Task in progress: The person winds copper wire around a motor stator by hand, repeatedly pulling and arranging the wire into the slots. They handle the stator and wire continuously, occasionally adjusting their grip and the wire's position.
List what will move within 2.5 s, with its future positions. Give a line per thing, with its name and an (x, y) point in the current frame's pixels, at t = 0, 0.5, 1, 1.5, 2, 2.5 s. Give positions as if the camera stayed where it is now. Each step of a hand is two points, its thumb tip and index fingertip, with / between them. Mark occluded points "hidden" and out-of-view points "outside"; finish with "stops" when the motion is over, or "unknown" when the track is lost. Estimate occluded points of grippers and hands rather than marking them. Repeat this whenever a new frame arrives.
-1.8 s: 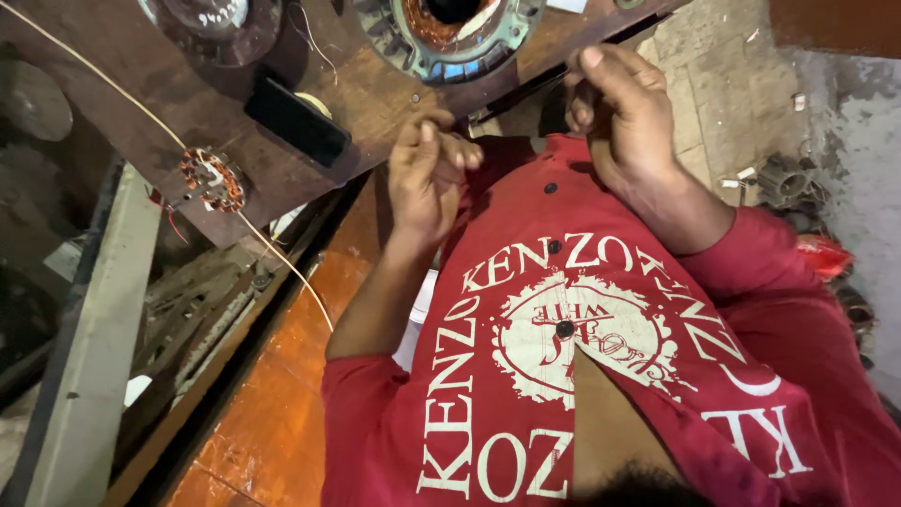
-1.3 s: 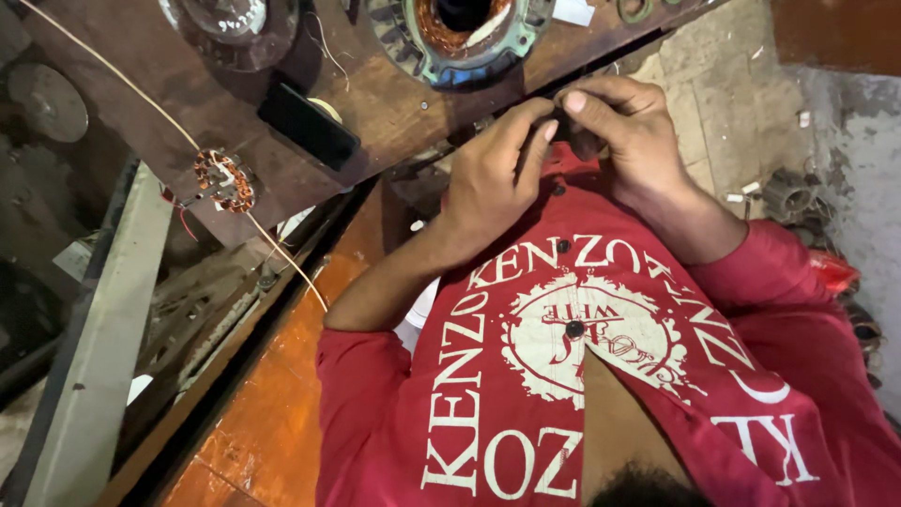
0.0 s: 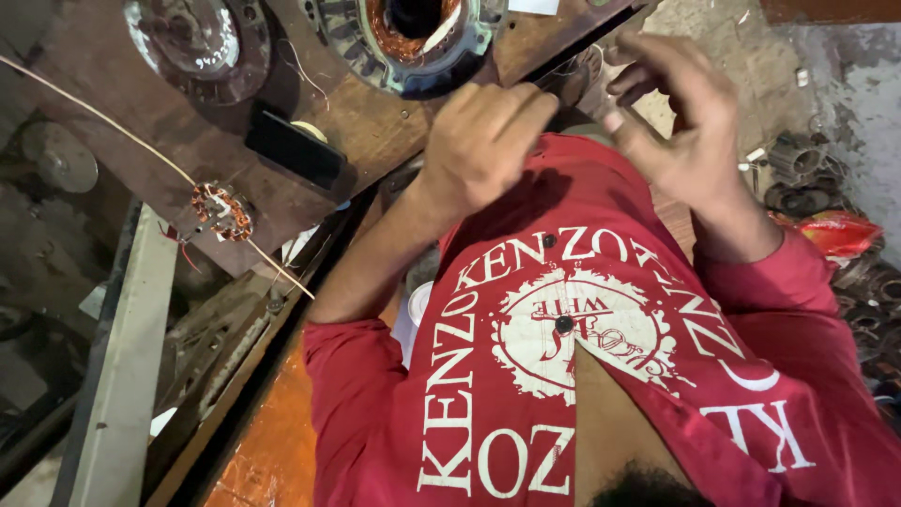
motor stator with copper windings: (411, 28) (411, 28) (411, 28) (411, 28) (411, 28) (419, 54)
thin copper wire: (584, 82) (577, 116) (564, 115) (512, 95) (554, 96) hidden
left hand: (535, 126)/(543, 92) (542, 148)/(568, 112) (548, 132)/(555, 124) (526, 172)/(518, 149) (385, 153)/(413, 156) (278, 96)/(254, 85)
right hand: (607, 104)/(608, 82) (594, 130)/(595, 120) (600, 91)/(588, 103) (509, 60)/(505, 61) (578, 95)/(572, 97) (465, 91)/(484, 12)

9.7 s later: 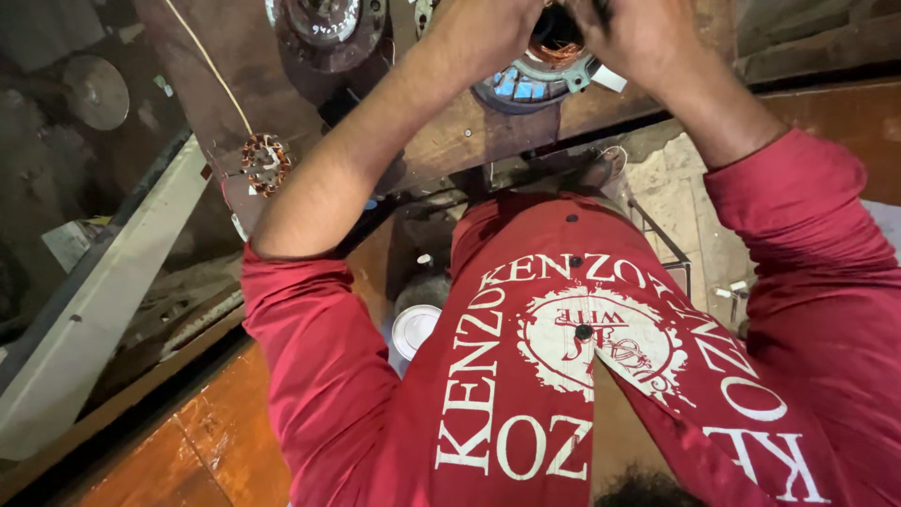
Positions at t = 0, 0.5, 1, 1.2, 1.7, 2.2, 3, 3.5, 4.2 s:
motor stator with copper windings: (542, 54) (549, 48) (549, 63) (546, 60) (541, 60) (549, 54) (562, 29) (547, 24) (546, 22)
left hand: (538, 3)/(536, 6) (502, 67)/(514, 15) (515, 72)/(551, 25) (501, 65)/(513, 52) (524, 104)/(523, 35) (537, 65)/(543, 35) (542, 69)/(545, 33) (542, 63)/(553, 31) (538, 55)/(555, 30)
right hand: (582, 9)/(580, 1) (578, 85)/(581, 27) (586, 71)/(577, 43) (585, 69)/(580, 46) (576, 64)/(578, 39) (555, 75)/(566, 43) (578, 72)/(602, 19) (585, 43)/(589, 40) (588, 42)/(584, 45)

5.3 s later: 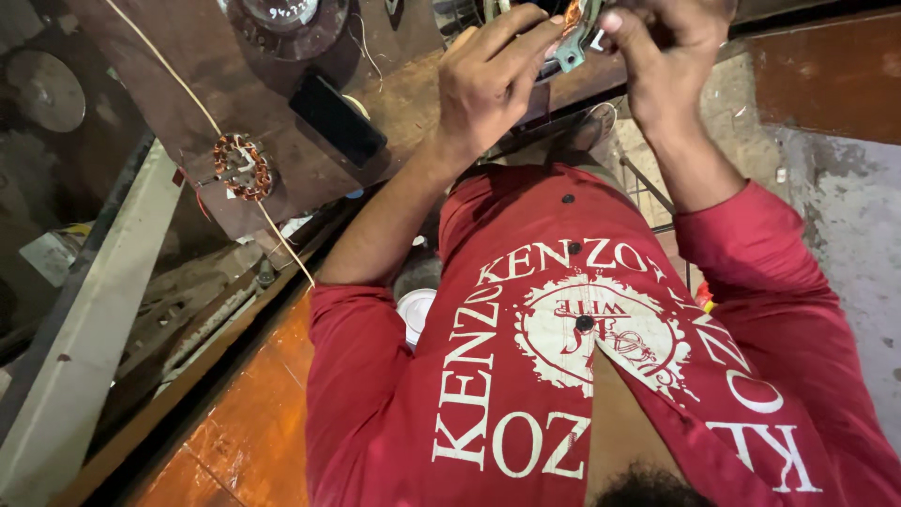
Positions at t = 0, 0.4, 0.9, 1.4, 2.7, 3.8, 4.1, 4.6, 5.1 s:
motor stator with copper windings: (558, 23) (561, 18) (556, 24) (557, 38) (532, 14) (551, 42) (550, 32) outside outside
left hand: (546, 48)/(557, 23) (549, 48)/(558, 22) (559, 58)/(560, 27) (544, 59)/(554, 39) (592, 77)/(560, 39) (545, 51)/(541, 22) (548, 78)/(542, 34) (564, 64)/(531, 9) (535, 43)/(522, 21)
right hand: (604, 18)/(613, 12) (592, 43)/(613, 12) (589, 38)/(582, 14) (592, 49)/(581, 29) outside (577, 53)/(574, 41) (574, 73)/(569, 38) (579, 58)/outside outside

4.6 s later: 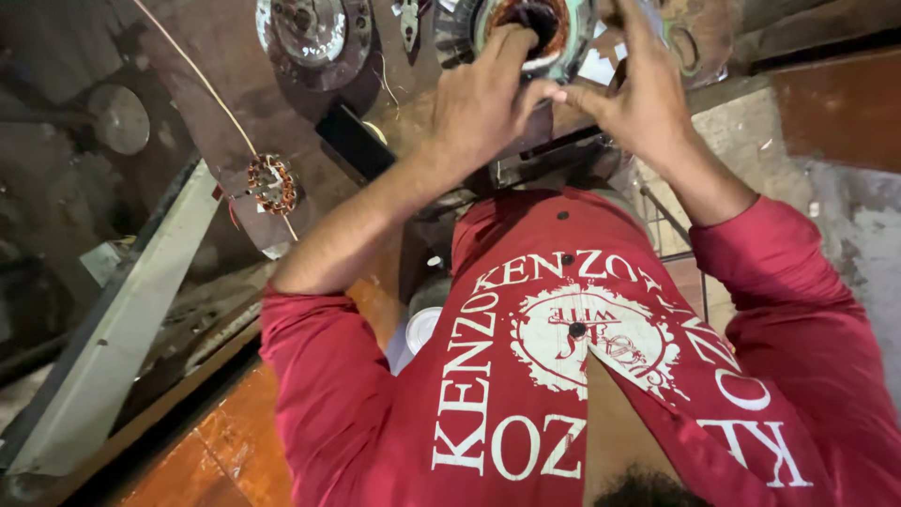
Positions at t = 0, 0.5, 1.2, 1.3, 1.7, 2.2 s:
motor stator with copper windings: (524, 28) (519, 22) (536, 81) (537, 79) (540, 63) (514, 51)
left hand: (560, 89)/(528, 38) (534, 68)/(521, 48) (524, 80)/(528, 64) (523, 83)/(529, 64) (530, 98)/(534, 39) (538, 93)/(518, 69)
right hand: (575, 82)/(589, 14) outside unknown

